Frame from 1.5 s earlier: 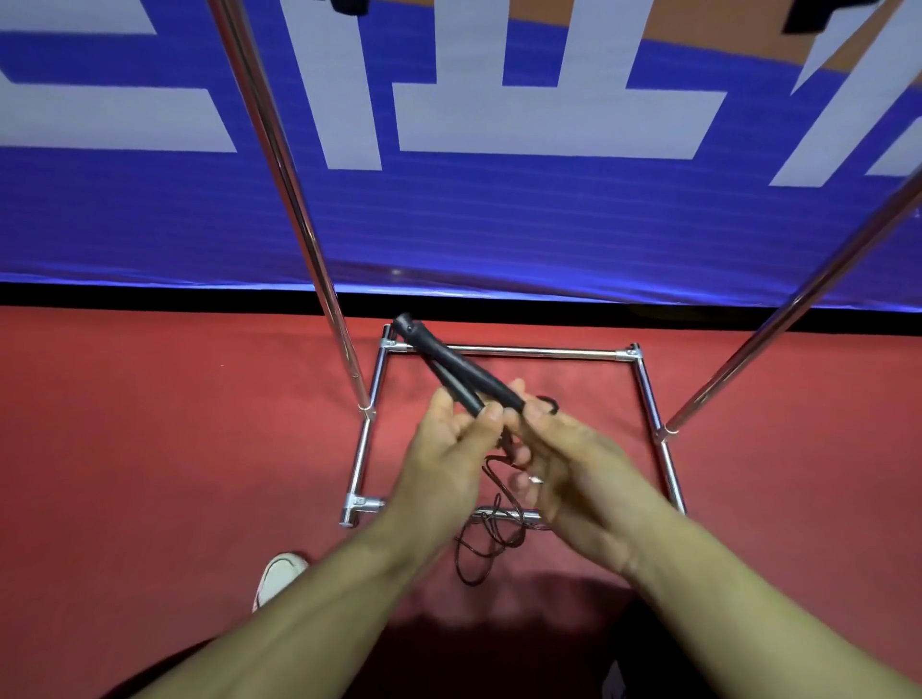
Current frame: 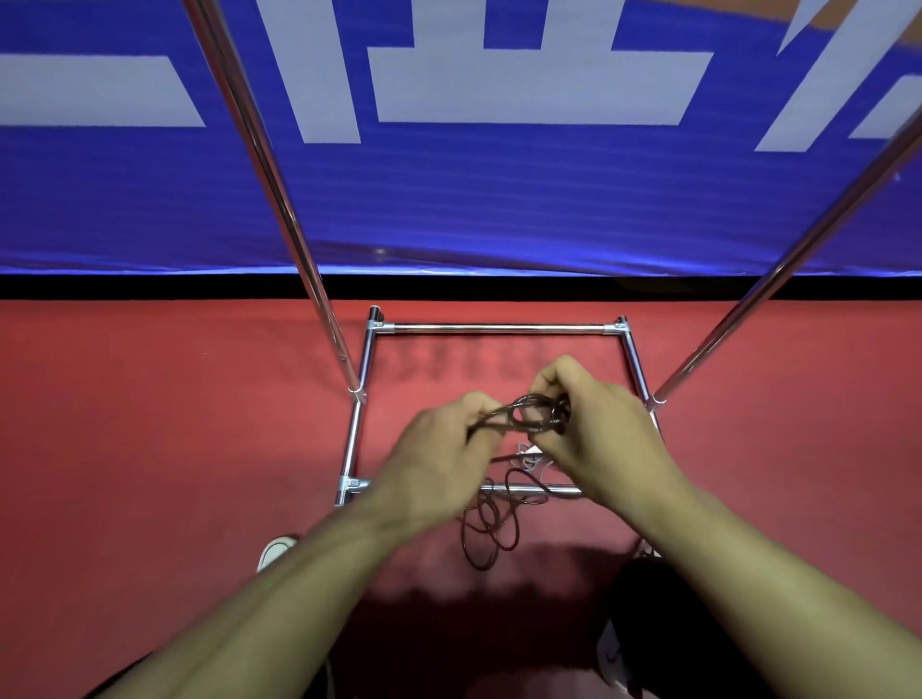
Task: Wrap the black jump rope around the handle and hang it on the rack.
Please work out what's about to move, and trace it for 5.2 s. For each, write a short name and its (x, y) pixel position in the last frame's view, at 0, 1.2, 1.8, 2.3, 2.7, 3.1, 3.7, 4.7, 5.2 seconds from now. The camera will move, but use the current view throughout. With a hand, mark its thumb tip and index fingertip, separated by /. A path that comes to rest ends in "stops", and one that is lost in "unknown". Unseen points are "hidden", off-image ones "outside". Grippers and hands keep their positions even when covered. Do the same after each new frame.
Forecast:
black jump rope: (521, 418) (488, 383) (472, 347) (439, 306) (426, 357) (424, 479) (452, 432) (469, 451) (462, 428)
left hand: (502, 421)/(516, 418) (411, 358)/(404, 384) (378, 299)/(342, 341) (296, 382)/(302, 374) (274, 367)/(289, 377) (420, 409)/(417, 426) (427, 416)/(434, 400) (513, 444)/(505, 445) (482, 428)/(455, 445)
right hand: (528, 420)/(534, 396) (621, 316)/(628, 348) (618, 372)/(602, 372) (689, 97)/(737, 149) (682, 225)/(687, 223) (483, 543)/(510, 413) (453, 431)/(439, 452) (500, 442)/(466, 384) (506, 429)/(504, 436)

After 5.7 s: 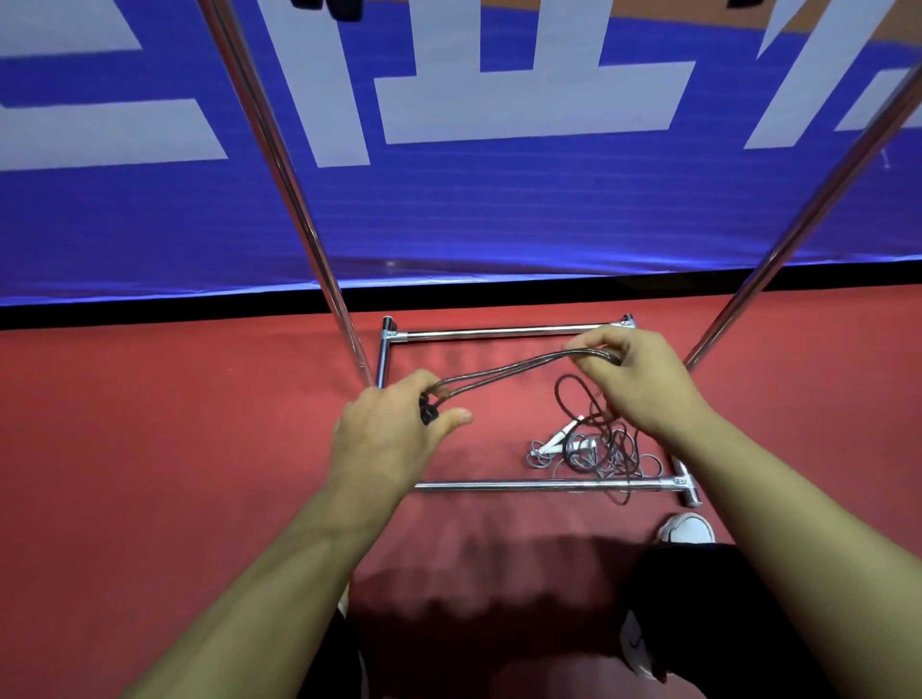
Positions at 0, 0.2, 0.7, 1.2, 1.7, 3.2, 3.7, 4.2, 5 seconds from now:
black jump rope: (468, 385) (468, 384) (439, 402) (473, 406) (519, 387) (474, 380) (499, 396) (498, 384) (418, 356)
left hand: (477, 404)/(440, 389) (448, 390)/(409, 405) (415, 352)/(426, 383) (458, 349)/(484, 371) (516, 403)/(509, 387) (444, 373)/(432, 354) (466, 385)/(468, 371) (459, 356)/(477, 375) (369, 322)/(376, 345)
right hand: (572, 352)/(565, 355) (568, 366)/(574, 370) (497, 454)/(487, 452) (508, 372)/(463, 399) (529, 354)/(517, 370) (476, 396)/(468, 421) (507, 361)/(484, 383) (505, 357)/(525, 406) (495, 387)/(470, 407)

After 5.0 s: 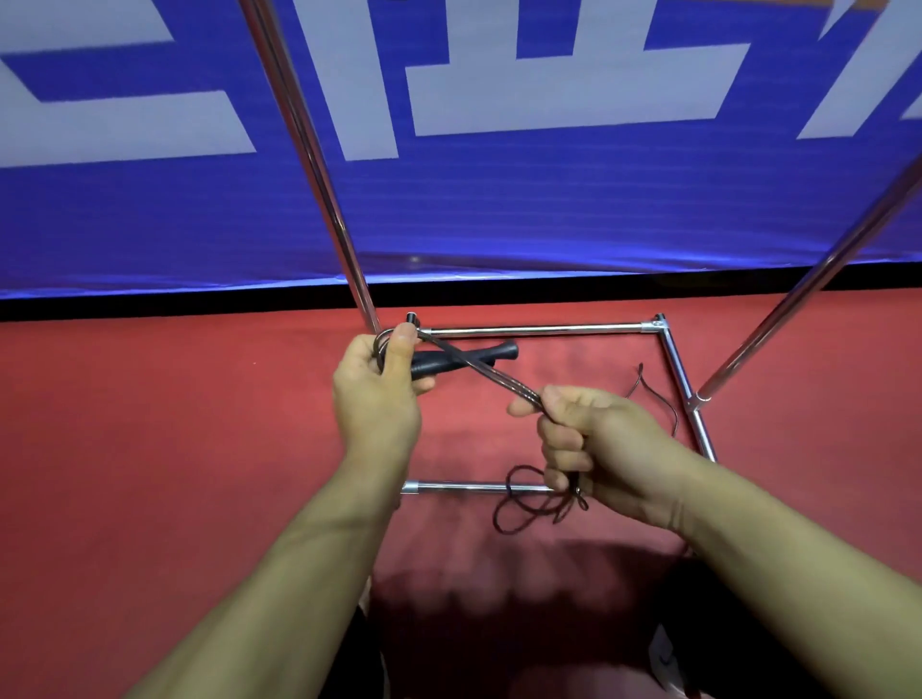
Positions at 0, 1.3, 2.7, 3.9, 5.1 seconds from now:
black jump rope: (454, 360) (474, 404) (460, 383) (491, 386) (497, 412)
left hand: (403, 324)/(410, 347) (430, 348)/(426, 381) (401, 329)/(403, 362) (420, 348)/(433, 370) (431, 352)/(466, 367)
right hand: (536, 395)/(509, 415) (532, 460)/(534, 454) (515, 476)/(518, 455) (519, 390)/(501, 417) (498, 433)/(513, 459)

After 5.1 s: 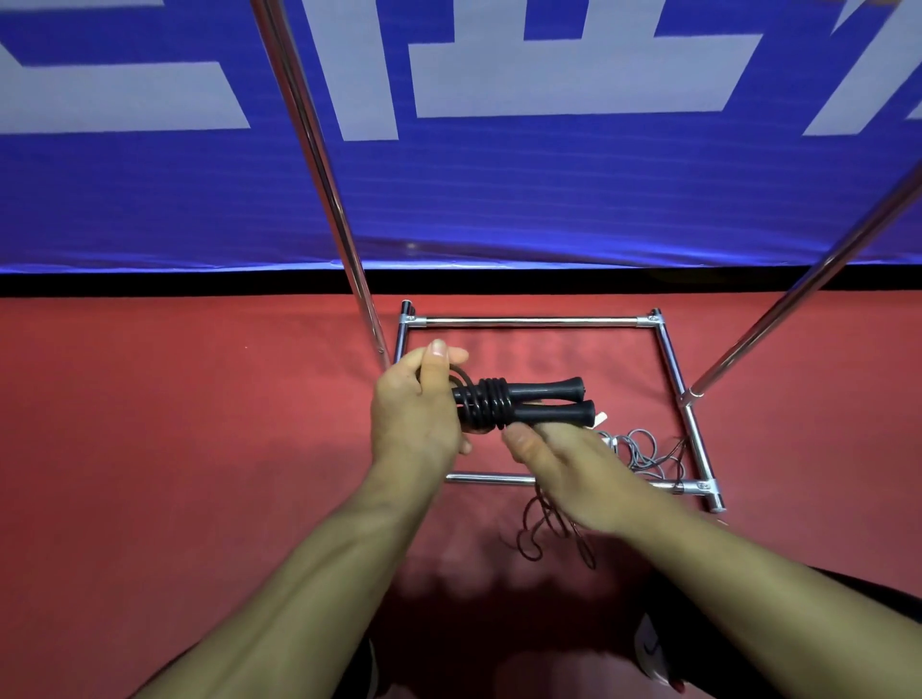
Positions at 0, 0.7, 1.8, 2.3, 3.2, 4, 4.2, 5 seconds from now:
black jump rope: (497, 404) (493, 459) (500, 435) (482, 427) (471, 390) (499, 414) (503, 415) (504, 470)
left hand: (431, 340)/(466, 356) (467, 380)/(478, 399) (452, 358)/(476, 382) (430, 353)/(451, 364) (384, 335)/(419, 347) (429, 355)/(467, 361) (433, 359)/(471, 370) (477, 379)/(499, 404)
right hand: (498, 425)/(512, 451) (538, 409)/(556, 396) (541, 405)/(532, 402) (549, 453)/(551, 442) (509, 422)/(487, 434) (515, 405)/(542, 480) (514, 406)/(479, 452) (532, 410)/(558, 398)

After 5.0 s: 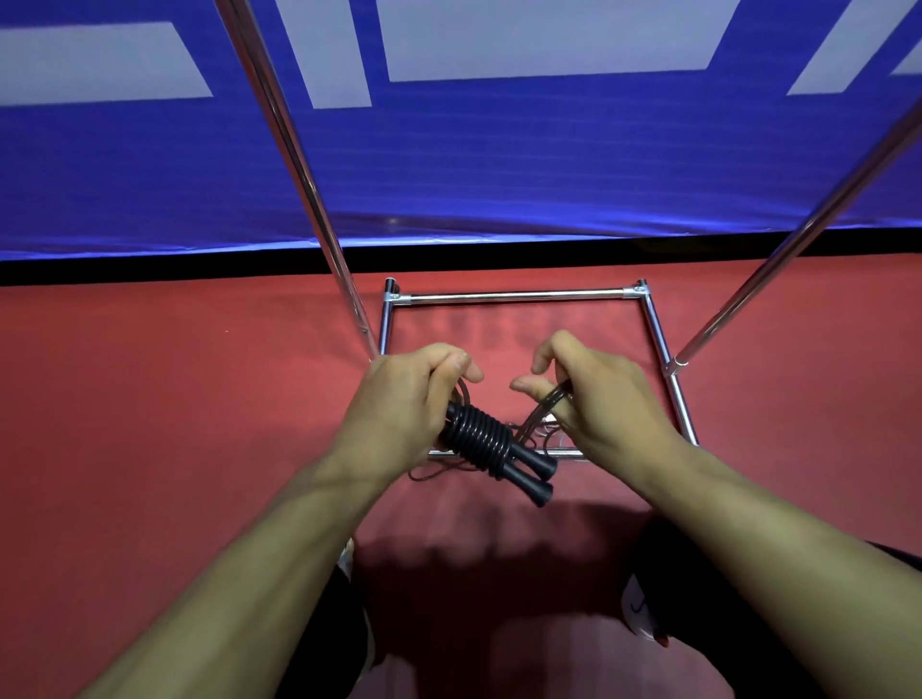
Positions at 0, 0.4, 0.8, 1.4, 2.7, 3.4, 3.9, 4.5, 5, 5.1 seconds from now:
black jump rope: (486, 441) (455, 371) (455, 380) (433, 383) (466, 395) (467, 425) (455, 439) (434, 380) (438, 374) (445, 377)
left hand: (456, 351)/(478, 376) (369, 316)/(402, 318) (366, 317)/(403, 328) (358, 312)/(397, 322) (383, 339)/(423, 357) (401, 333)/(432, 357) (402, 354)/(423, 380) (329, 325)/(368, 335) (328, 324)/(370, 333) (338, 325)/(378, 333)
right hand: (513, 381)/(539, 367) (495, 423)/(506, 410) (473, 450)/(453, 442) (517, 413)/(512, 402) (490, 379)/(455, 347) (497, 434)/(476, 420) (506, 389)/(527, 391) (471, 434)/(475, 425) (480, 408)/(460, 411) (485, 393)/(461, 358)

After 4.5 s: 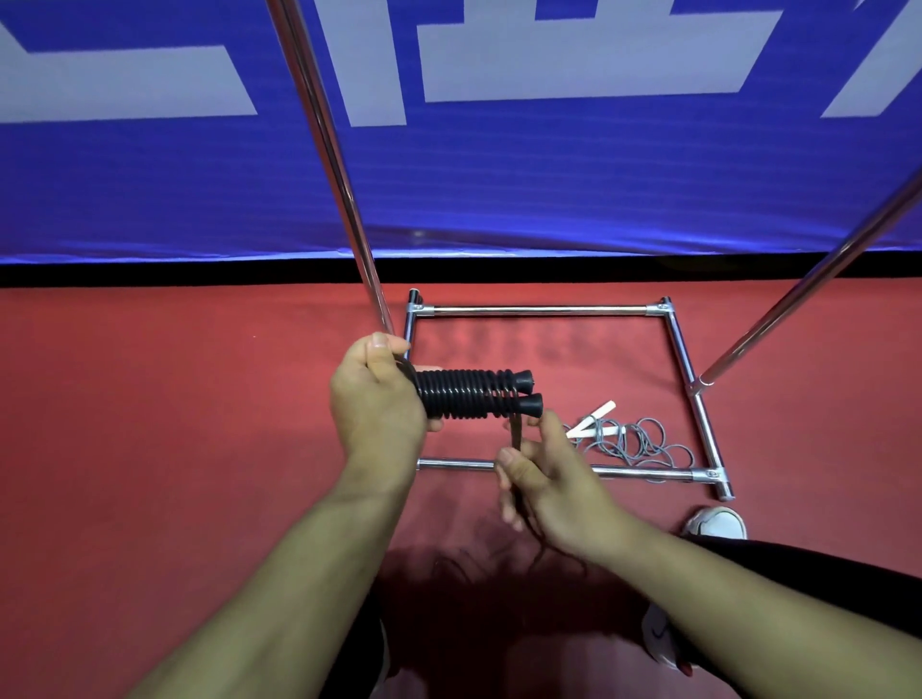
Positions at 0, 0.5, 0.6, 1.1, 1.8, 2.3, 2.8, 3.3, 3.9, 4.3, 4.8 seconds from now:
black jump rope: (467, 393) (472, 388) (481, 391) (496, 415) (469, 400) (467, 398) (457, 391) (495, 425) (478, 414) (474, 403) (467, 392)
left hand: (368, 337)/(406, 348) (368, 336)/(408, 346) (377, 337)/(416, 346) (411, 347)/(446, 364) (385, 332)/(421, 337) (369, 340)/(404, 351) (359, 341)/(395, 348) (414, 351)/(444, 365) (391, 344)/(423, 352) (376, 342)/(412, 355) (360, 334)/(397, 343)
right hand: (501, 448)/(505, 440) (512, 423)/(492, 425) (521, 409)/(495, 373) (495, 461)/(509, 477) (520, 454)/(512, 447) (492, 438)/(495, 461) (504, 432)/(483, 443) (531, 439)/(512, 443) (536, 435)/(546, 424) (513, 438)/(537, 448) (517, 411)/(508, 463)

